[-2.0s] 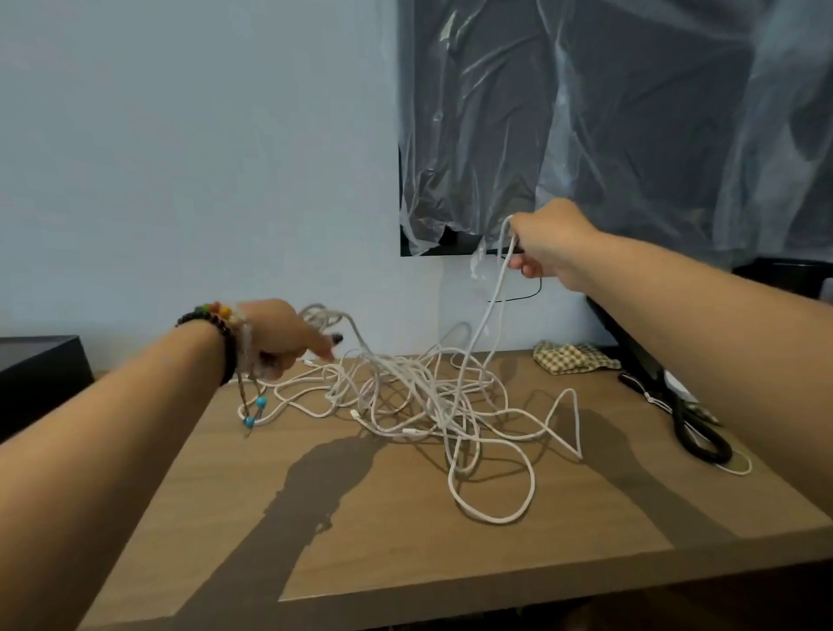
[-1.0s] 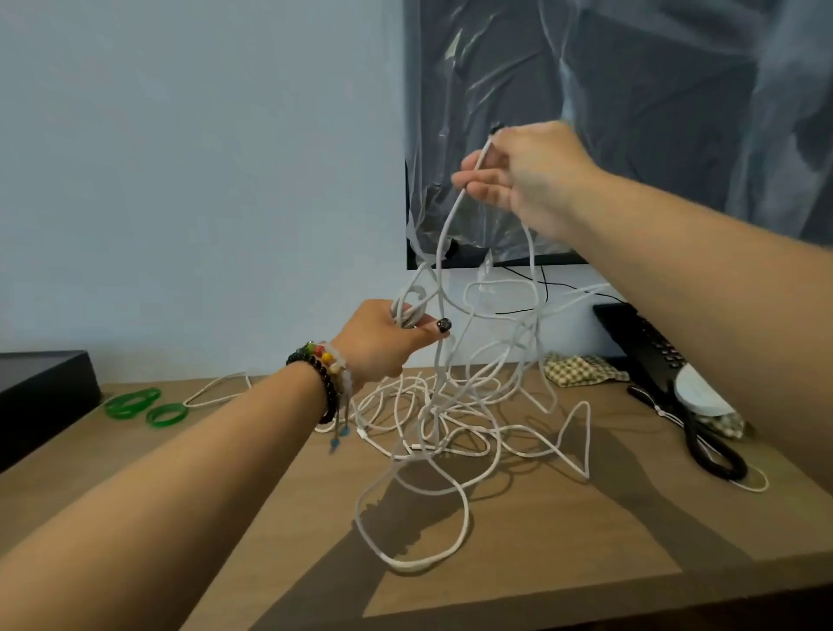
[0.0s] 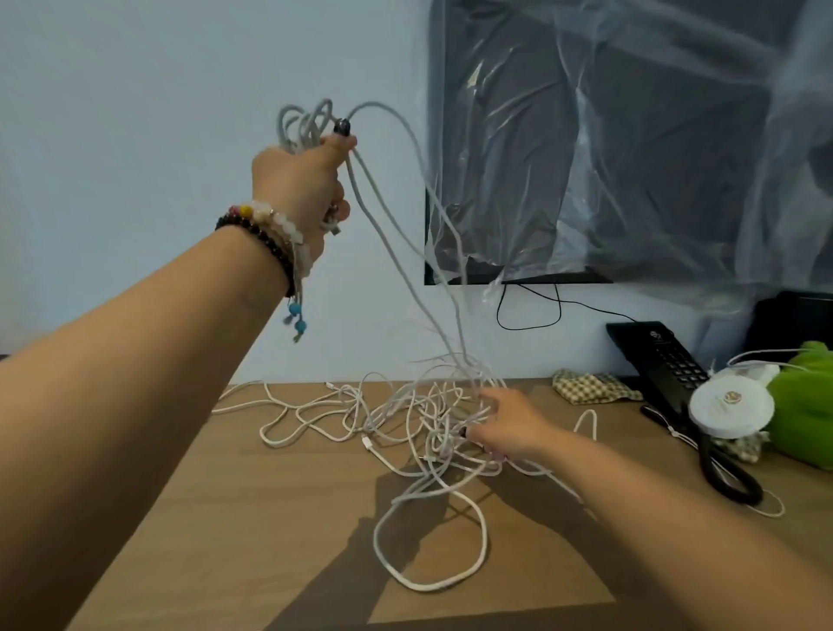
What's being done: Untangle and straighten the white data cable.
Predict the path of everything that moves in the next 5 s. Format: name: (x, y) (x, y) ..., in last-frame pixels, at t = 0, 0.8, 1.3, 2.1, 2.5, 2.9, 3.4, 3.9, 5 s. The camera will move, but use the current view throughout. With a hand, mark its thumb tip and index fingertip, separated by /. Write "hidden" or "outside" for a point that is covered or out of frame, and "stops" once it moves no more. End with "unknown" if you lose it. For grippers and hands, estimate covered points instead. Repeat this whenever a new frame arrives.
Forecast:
tangled white data cable: (436, 416) (451, 431) (458, 434) (444, 417) (446, 422) (463, 432) (445, 454) (460, 436) (428, 433)
left hand: (349, 147)/(339, 154) (372, 134)/(377, 156) (358, 236)/(346, 236) (442, 270)/(433, 287) (393, 263)/(392, 272) (368, 257)/(356, 266) (405, 260)/(404, 275) (352, 275)/(332, 274) (397, 312)/(407, 317)
right hand: (472, 430)/(462, 387) (448, 290)/(432, 296) (495, 268)/(486, 299) (435, 332)/(439, 282) (509, 338)/(500, 349) (567, 387)/(569, 396) (364, 393)/(365, 372) (514, 265)/(498, 262) (423, 409)/(420, 387)

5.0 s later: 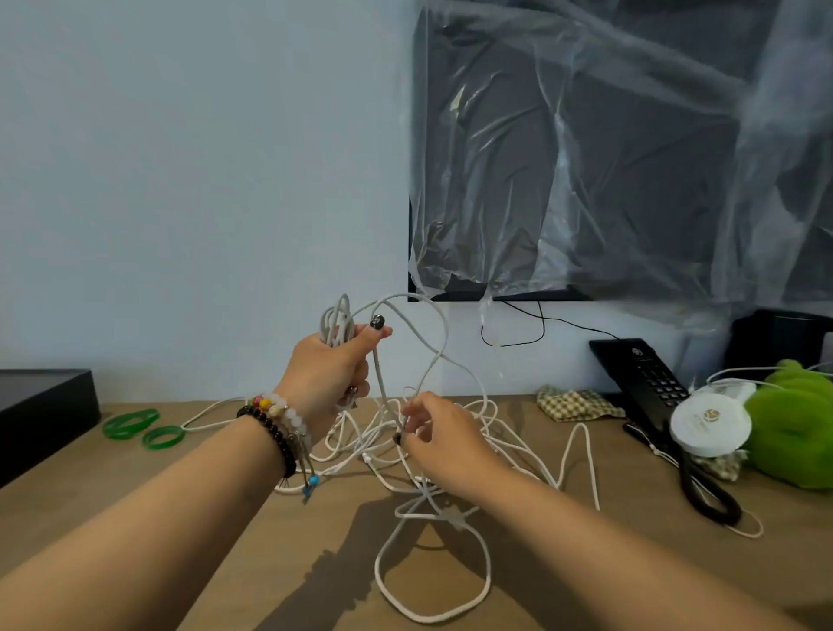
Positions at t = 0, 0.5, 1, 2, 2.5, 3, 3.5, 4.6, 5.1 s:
tangled white data cable: (406, 453) (412, 459) (430, 458) (421, 475) (440, 473) (389, 479) (414, 442) (459, 441) (443, 451)
left hand: (376, 329)/(386, 335) (353, 349)/(359, 351) (336, 482)/(327, 478) (367, 385)/(360, 389) (407, 382)/(401, 395) (377, 296)/(368, 311) (315, 319)/(301, 336) (434, 427)/(422, 440) (444, 390)/(434, 400)
right hand: (402, 428)/(400, 406) (416, 400)/(407, 421) (439, 352)/(423, 366) (404, 299)/(383, 312) (448, 280)/(433, 286) (404, 459)/(395, 461) (455, 358)/(475, 386) (472, 277)/(480, 269) (438, 278)/(434, 279)

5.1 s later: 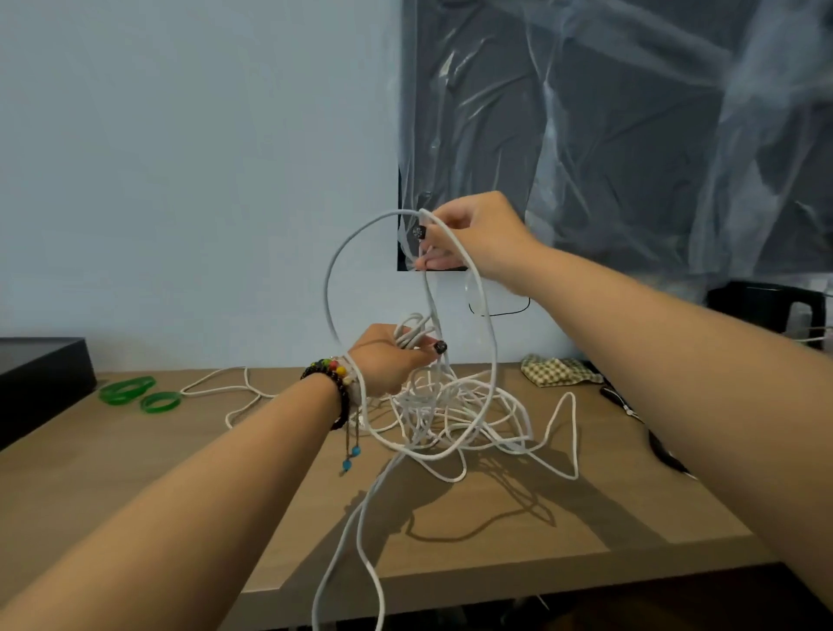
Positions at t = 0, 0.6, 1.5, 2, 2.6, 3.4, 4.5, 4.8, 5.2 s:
tangled white data cable: (429, 406) (438, 416) (391, 392) (402, 412) (390, 429) (373, 409) (348, 408) (355, 403) (379, 403)
left hand: (431, 351)/(422, 360) (446, 343)/(445, 353) (360, 272)/(351, 277) (409, 297)/(401, 300) (398, 308)/(392, 312) (313, 299)/(309, 306) (339, 271)/(339, 278) (297, 198)/(291, 207) (295, 202)/(287, 210)
right hand: (426, 243)/(421, 244) (466, 340)/(474, 321) (480, 390)/(471, 381) (417, 376)/(404, 368) (397, 397)/(391, 382) (468, 403)/(458, 403) (372, 398)/(365, 399) (412, 430)/(404, 409) (443, 430)/(424, 413)

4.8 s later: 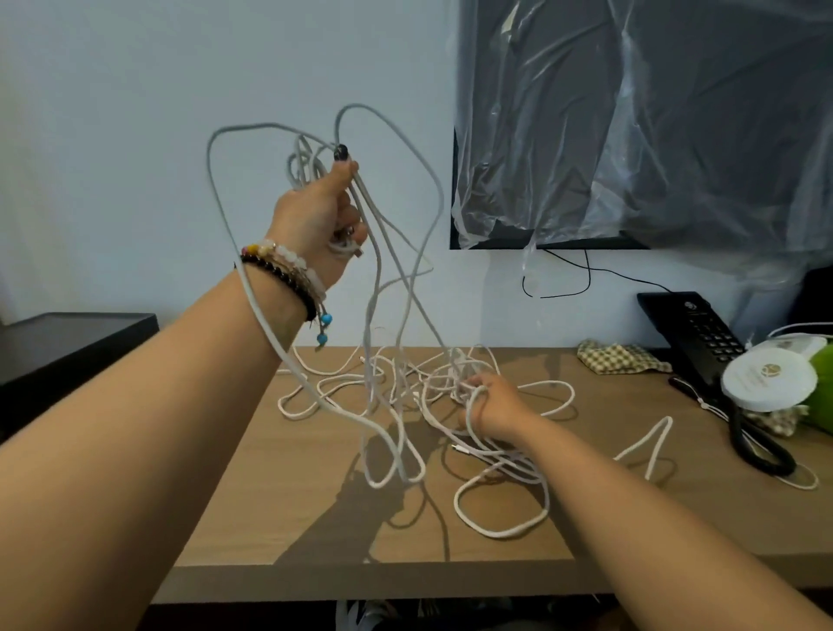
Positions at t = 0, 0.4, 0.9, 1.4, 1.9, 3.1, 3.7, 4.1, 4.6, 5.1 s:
tangled white data cable: (410, 384) (435, 385) (454, 401) (469, 419) (463, 398) (474, 404) (458, 403) (449, 402) (467, 407) (451, 396)
left hand: (355, 171)/(350, 179) (353, 174)/(346, 183) (404, 352)/(395, 366) (453, 356)/(428, 376) (365, 262)/(375, 274) (453, 312)/(447, 321) (408, 287)/(402, 305) (400, 305)/(409, 298) (453, 322)/(446, 335) (384, 319)/(369, 339)
right hand: (465, 414)/(457, 392) (498, 415)/(478, 396) (480, 364)/(464, 361) (473, 352)/(469, 352) (520, 338)/(512, 341) (475, 317)/(481, 321) (523, 350)/(527, 353) (496, 327)/(500, 331) (492, 331)/(498, 334) (526, 345)/(532, 345)

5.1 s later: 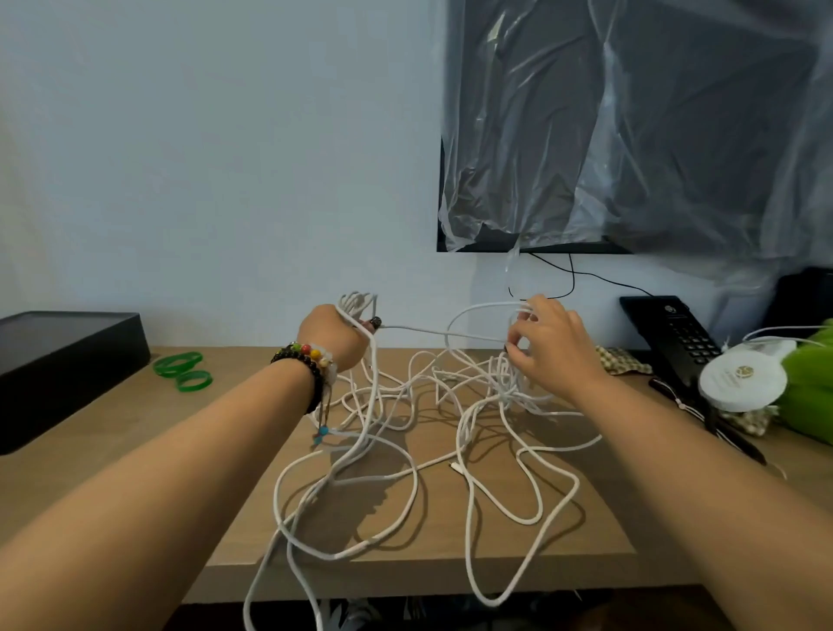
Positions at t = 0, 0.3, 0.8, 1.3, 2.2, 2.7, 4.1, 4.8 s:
tangled white data cable: (436, 397) (442, 394) (443, 398) (442, 388) (437, 387) (423, 393) (438, 354) (445, 372)
left hand: (370, 320)/(354, 340) (411, 305)/(405, 313) (429, 312)/(428, 310) (413, 307)/(401, 327) (420, 309)/(411, 329) (406, 298)/(398, 317) (390, 271)/(391, 284) (439, 294)/(429, 302)
right hand: (509, 347)/(516, 347) (480, 325)/(486, 328) (458, 322)/(467, 328) (518, 323)/(514, 323) (490, 308)/(458, 291) (448, 361)/(441, 360) (465, 236)/(445, 237) (444, 258)/(432, 255)

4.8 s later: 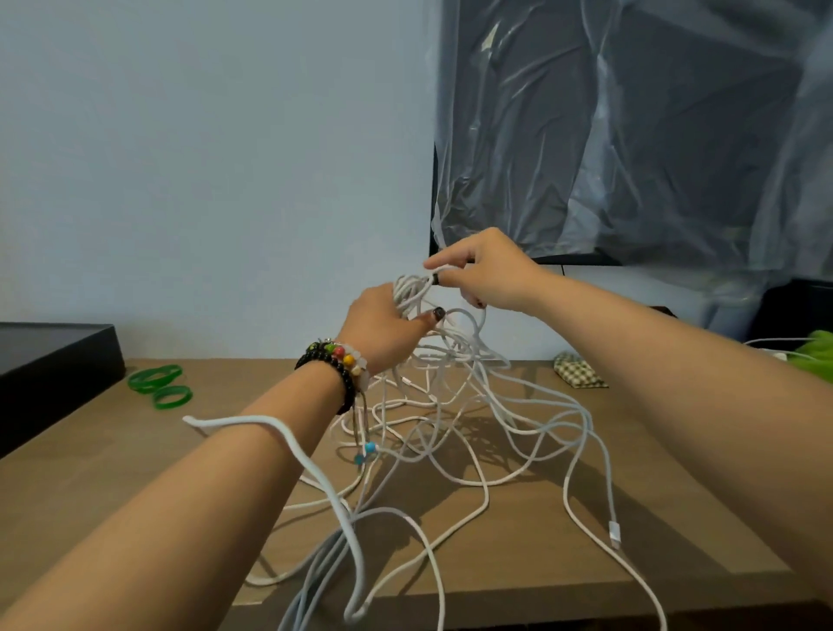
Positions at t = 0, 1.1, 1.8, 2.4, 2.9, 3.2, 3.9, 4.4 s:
tangled white data cable: (440, 390) (458, 408) (456, 397) (461, 370) (468, 374) (456, 382) (451, 431) (440, 427)
left hand: (434, 308)/(423, 317) (420, 323)/(407, 335) (382, 332)/(380, 297) (451, 285)/(433, 299) (462, 294)/(417, 313) (431, 303)/(401, 333) (437, 350)/(396, 363) (417, 344)/(377, 358)
right hand: (439, 271)/(426, 268) (440, 266)/(457, 253) (497, 277)/(484, 272) (450, 181)/(452, 172) (511, 157)/(515, 146) (572, 141)/(578, 122) (511, 294)/(473, 293) (458, 304)/(459, 311)

